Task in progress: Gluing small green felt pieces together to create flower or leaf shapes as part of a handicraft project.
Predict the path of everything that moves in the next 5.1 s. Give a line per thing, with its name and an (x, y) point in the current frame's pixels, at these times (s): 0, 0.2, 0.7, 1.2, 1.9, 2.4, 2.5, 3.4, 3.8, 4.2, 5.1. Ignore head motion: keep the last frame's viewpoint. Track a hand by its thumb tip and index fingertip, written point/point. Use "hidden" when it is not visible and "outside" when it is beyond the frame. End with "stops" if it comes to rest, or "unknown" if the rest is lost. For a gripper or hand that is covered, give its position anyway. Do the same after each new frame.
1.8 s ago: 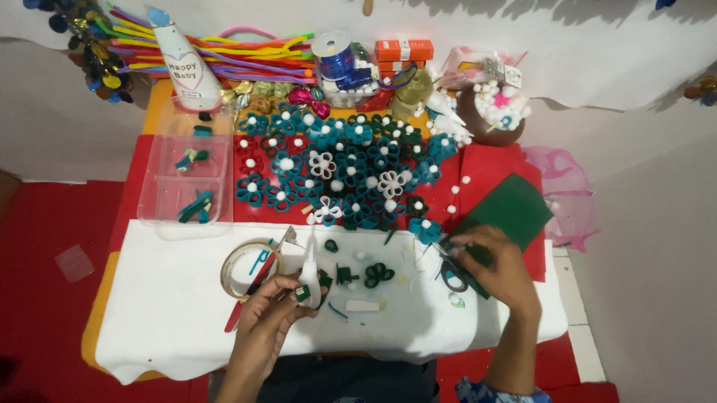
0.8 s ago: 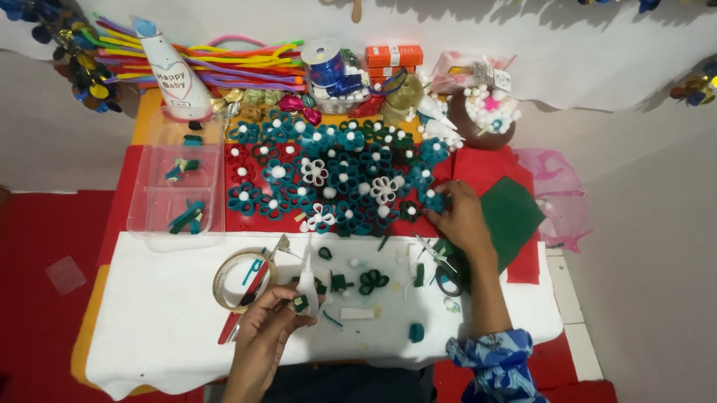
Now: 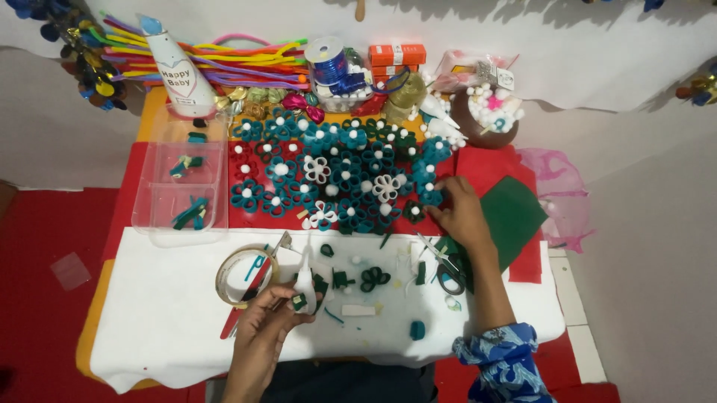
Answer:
teal felt flower with white center: (431, 193) (431, 193) (433, 199) (432, 198) (431, 198) (434, 194) (437, 195) (435, 199) (431, 199) (444, 184) (428, 186)
right hand: (428, 208)/(436, 190) (432, 203)/(436, 185) (447, 199)/(442, 192) (439, 198)/(434, 185) (439, 198)/(438, 187) (436, 204)/(434, 188) (444, 197)/(441, 185) (438, 197)/(438, 188) (437, 189)/(438, 186) (457, 177)/(454, 192) (435, 192)/(440, 188)

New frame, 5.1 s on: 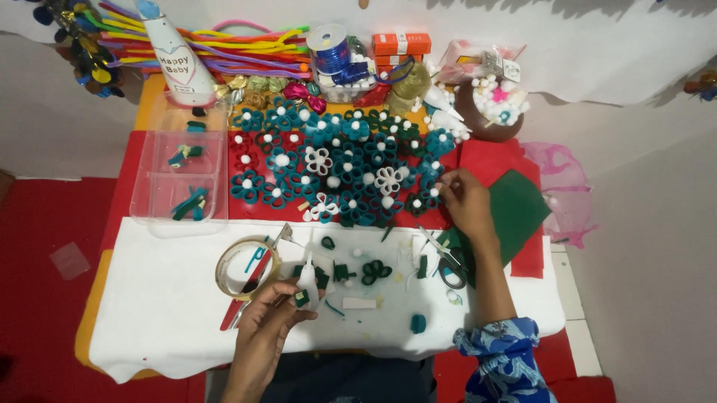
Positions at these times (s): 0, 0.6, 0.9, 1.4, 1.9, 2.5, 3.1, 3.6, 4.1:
white glue bottle: (308, 282) (311, 283) (312, 283) (341, 274) (360, 274) (372, 273) (380, 285) (393, 282) (410, 276)
small teal felt loop: (418, 324) (418, 324) (418, 324) (421, 321) (413, 278) hidden hidden (409, 276) (409, 276)
small green felt piece with tape: (301, 298) (303, 299) (305, 299) (341, 292) (355, 293) (379, 289) (405, 322) (386, 299) (394, 302)
left hand: (293, 298)/(299, 291) (295, 299)/(300, 294) (296, 298)/(302, 295) (335, 292)/(336, 290) (353, 289)/(354, 291) (369, 290)/(366, 289) (376, 302)/(372, 301) (383, 310)/(381, 296) (393, 309)/(400, 287)
right hand: (438, 185)/(444, 182) (437, 194)/(435, 186) (425, 249)/(418, 233) (413, 331)/(421, 312) (406, 289)/(408, 272) (390, 288)/(392, 286) (419, 300)/(415, 311) (408, 291)/(419, 279) (401, 288)/(409, 270)

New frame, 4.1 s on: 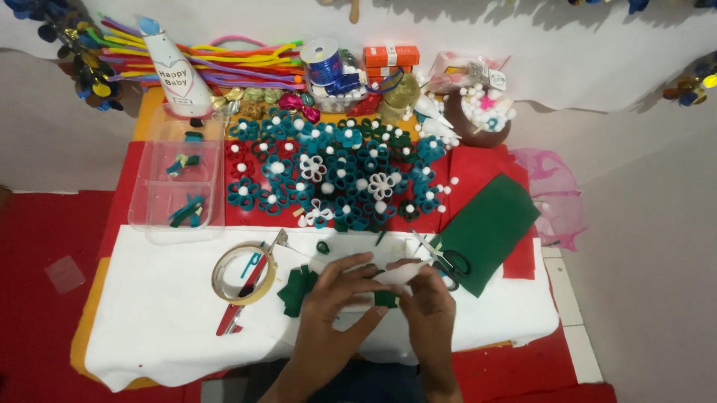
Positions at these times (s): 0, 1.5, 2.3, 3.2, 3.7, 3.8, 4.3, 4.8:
white glue bottle: (400, 274) (436, 287) (436, 287) (453, 226) (433, 223) stops
small green felt piece with tape: (384, 299) (383, 290) (384, 291) (370, 286) (369, 283) (368, 279) (378, 278) (412, 281)
left hand: (384, 305)/(390, 284) (383, 298)/(380, 274) (383, 298)/(380, 274) (369, 295)/(366, 272) (367, 291)/(364, 272) (366, 288)/(364, 269) (376, 285)/(372, 263) (355, 288)/(361, 286)
right hand: (392, 288)/(400, 270) (457, 291)/(447, 277) (457, 289)/(448, 278) (447, 230)/(460, 233) (427, 228)/(450, 218) (441, 241)/(454, 232) (385, 288)/(387, 279) (419, 284)/(421, 276)

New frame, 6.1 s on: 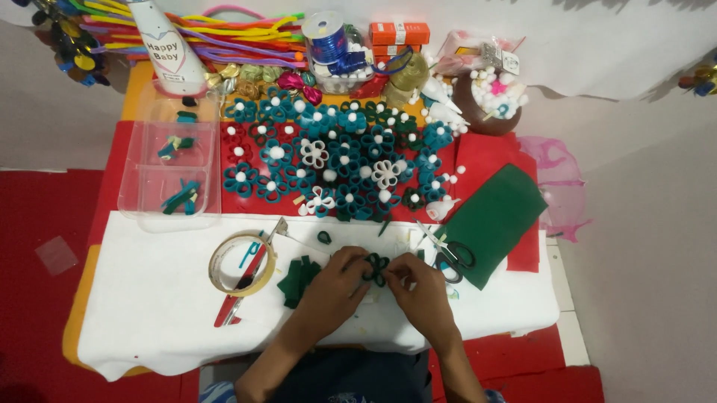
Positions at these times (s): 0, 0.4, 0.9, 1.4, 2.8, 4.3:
left hand: (367, 282)/(369, 271) (357, 278)/(381, 247) (370, 275)/(383, 253) (369, 279)/(381, 251) stops
right hand: (386, 274)/(389, 274) (385, 292)/(390, 286) (389, 284)/(385, 276) (390, 280)/(389, 279) (384, 279)/(384, 272) (384, 279)/(387, 269)

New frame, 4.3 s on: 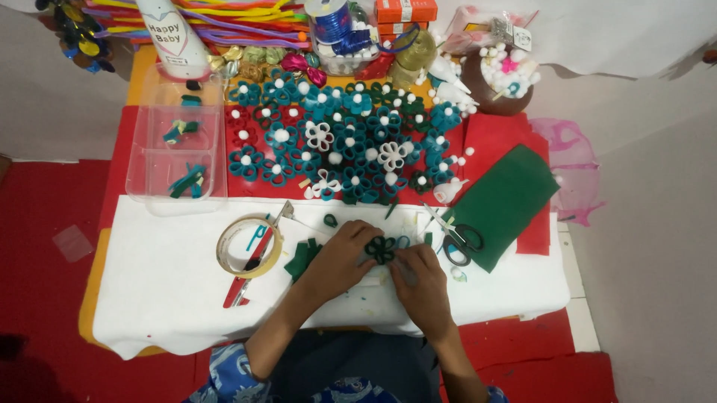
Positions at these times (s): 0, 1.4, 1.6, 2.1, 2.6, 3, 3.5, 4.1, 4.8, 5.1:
white glue bottle: (447, 191) (447, 191) (447, 191) (447, 191) (447, 191) (447, 191) (455, 198) (418, 228) (414, 229) (412, 230)
small teal felt loop: hidden hidden hidden hidden (427, 230) (439, 221) (439, 222) hidden hidden hidden
left hand: (374, 261)/(383, 234) (381, 254)/(380, 226) (383, 255)/(379, 223) (384, 252)/(383, 227) (363, 246)/(359, 222) (358, 264)/(356, 244) (330, 292)/(329, 280) (317, 285)/(307, 273) (320, 287)/(311, 275) (321, 286)/(312, 276)
right hand: (391, 263)/(394, 253) (397, 245)/(396, 239) (397, 245)/(395, 233) (395, 244)/(394, 235) (435, 245)/(440, 240) (451, 233)/(464, 236) (453, 207)/(460, 199) (453, 229)/(427, 221) (444, 223)/(422, 220) (443, 225)/(421, 222)

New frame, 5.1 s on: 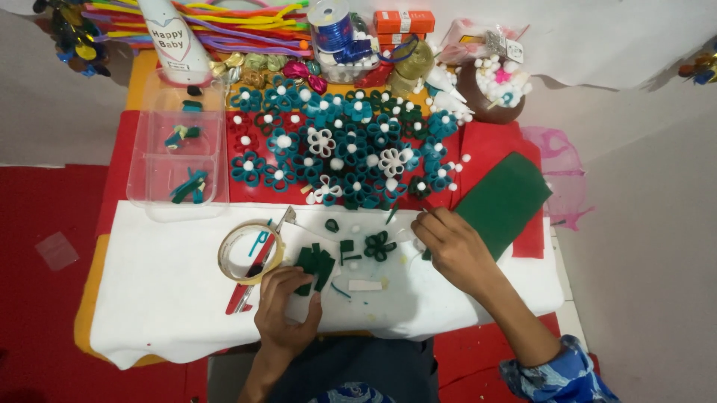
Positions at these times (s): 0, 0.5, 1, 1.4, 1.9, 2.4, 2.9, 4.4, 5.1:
right hand: (437, 228)/(415, 225) (437, 230)/(415, 229) (434, 231)/(413, 227) (446, 236)/(424, 230) (439, 232)/(413, 230) (434, 230)/(413, 231) (432, 228)/(413, 230) (436, 236)/(418, 238) (437, 238)/(417, 240)

